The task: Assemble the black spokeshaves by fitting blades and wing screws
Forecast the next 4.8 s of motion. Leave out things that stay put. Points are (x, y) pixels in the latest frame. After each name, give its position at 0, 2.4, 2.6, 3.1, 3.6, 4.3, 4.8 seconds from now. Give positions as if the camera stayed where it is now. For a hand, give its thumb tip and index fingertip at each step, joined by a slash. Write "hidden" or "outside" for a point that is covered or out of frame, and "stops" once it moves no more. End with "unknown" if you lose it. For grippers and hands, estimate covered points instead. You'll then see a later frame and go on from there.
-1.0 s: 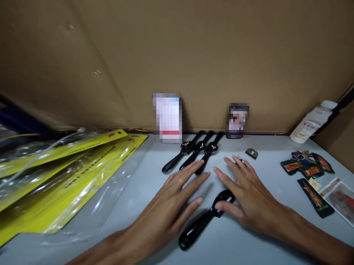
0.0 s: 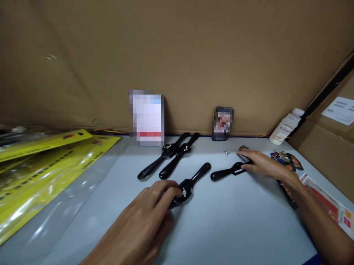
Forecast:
black spokeshave: (238, 169) (226, 166) stops
black spokeshave: (185, 190) (197, 213) (197, 214) (198, 213) (196, 216) (198, 214) (197, 213)
black cap plate: (186, 192) hidden hidden hidden hidden (201, 219) hidden
left hand: (166, 209)/(181, 197) (179, 225)/(205, 208) (179, 224)/(203, 207) (179, 224)/(202, 207) (182, 223)/(199, 217) (182, 219)/(206, 203) (182, 218)/(206, 202)
right hand: (242, 167)/(234, 155) (197, 221)/(193, 209) (193, 222)/(194, 210) (195, 222)/(195, 212) (196, 225)/(196, 218) (194, 234)/(196, 221) (197, 221)/(196, 221)

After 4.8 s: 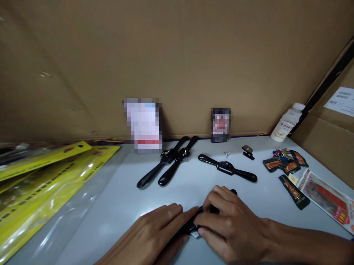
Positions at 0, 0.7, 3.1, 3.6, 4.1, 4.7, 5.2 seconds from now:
right hand: (197, 228)/(196, 228) (203, 229)/(190, 230) (198, 231)/(199, 230) (196, 223)/(199, 219) (201, 220)/(202, 217) (213, 225)/(197, 235) (202, 227)/(197, 227)

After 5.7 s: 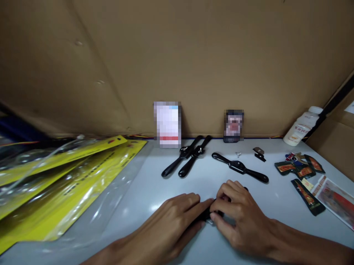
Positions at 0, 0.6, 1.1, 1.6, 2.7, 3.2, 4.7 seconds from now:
black spokeshave: (211, 211) (210, 213) (212, 213) (214, 208) (218, 208) (217, 209) (225, 196)
steel spokeshave blade: (210, 222) (210, 221) (210, 221) hidden hidden (244, 164) (244, 164)
black cap plate: (214, 215) (212, 215) (214, 216) (218, 212) hidden (257, 154) (255, 158)
left hand: (201, 217)/(210, 217) (201, 219)/(210, 217) (200, 218)/(209, 218) (200, 216)/(217, 204) (200, 214)/(217, 202) (201, 214)/(218, 200) (192, 191)/(201, 179)
right hand: (212, 213)/(212, 219) (218, 211)/(206, 213) (215, 215)/(208, 214) (215, 220)/(211, 219) (248, 160)/(241, 161) (248, 156)/(245, 157) (222, 204)/(221, 201)

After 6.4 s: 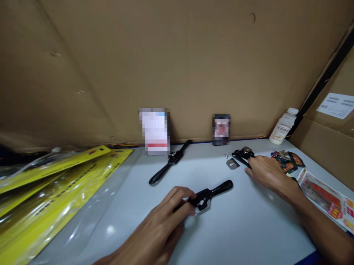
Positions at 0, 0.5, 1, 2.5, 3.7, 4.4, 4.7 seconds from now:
black spokeshave: (201, 199) (196, 203) (200, 207) (199, 206) (198, 206) (197, 207) (203, 206)
steel spokeshave blade: (199, 210) (202, 213) (205, 217) hidden hidden hidden hidden
black cap plate: (202, 203) (200, 204) (205, 212) (203, 211) hidden hidden hidden
silver wing screw: (201, 202) (201, 203) (205, 211) hidden hidden hidden hidden
left hand: (181, 213)/(197, 217) (190, 209)/(199, 202) (189, 210)/(199, 208) (195, 216)/(183, 220) (200, 214)/(187, 219) (199, 213)/(185, 221) (201, 247)/(188, 240)
right hand: (248, 164)/(250, 169) (202, 204)/(197, 205) (210, 208)/(197, 218) (210, 202)/(199, 218) (202, 209)/(208, 216) (203, 211)/(206, 217) (210, 204)/(210, 207)

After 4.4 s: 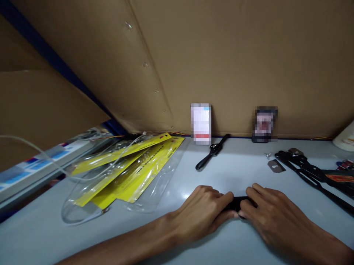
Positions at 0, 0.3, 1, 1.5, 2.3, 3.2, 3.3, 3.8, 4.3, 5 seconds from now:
left hand: (239, 211)/(224, 213) (239, 246)/(228, 233) outside/(249, 189) (239, 255)/(250, 191) (225, 203)/(236, 200) (224, 203)/(237, 203) (224, 204)/(237, 202) (223, 203)/(237, 202) (224, 203)/(236, 203) (225, 201)/(238, 201)
right hand: (243, 210)/(246, 218) (250, 205)/(250, 208) (251, 207)/(248, 210) (254, 211)/(246, 212) (247, 209)/(242, 212) (252, 210)/(242, 218) (253, 208)/(244, 218) (255, 204)/(245, 213) (255, 204)/(241, 211) (258, 198)/(247, 206)

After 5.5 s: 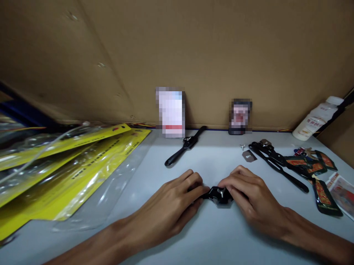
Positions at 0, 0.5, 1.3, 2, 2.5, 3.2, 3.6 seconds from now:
black spokeshave: (218, 194) (217, 193) (222, 193) (222, 194) (222, 193) (222, 194) (226, 190)
black spokeshave: (190, 142) (190, 142) (190, 142) (190, 142) (190, 142) (191, 143) (191, 155)
steel spokeshave blade: (222, 204) (238, 181) (252, 159) (245, 166) (245, 168) (251, 160) (251, 160)
black cap plate: (222, 198) (222, 199) (259, 164) (244, 172) (242, 171) (249, 163) (249, 163)
silver wing screw: (222, 192) hidden hidden hidden hidden (264, 163) (264, 163)
left hand: (199, 196)/(213, 195) (200, 197)/(214, 195) (201, 195)/(217, 189) (201, 194)/(214, 194) (201, 196)/(211, 196) (183, 165)/(193, 156) (180, 178)/(193, 169)
right hand: (228, 186)/(217, 192) (224, 204)/(219, 200) (257, 154)/(255, 157) (253, 164)/(248, 164) (247, 174)/(242, 169) (224, 203)/(213, 186) (243, 192)/(228, 177)

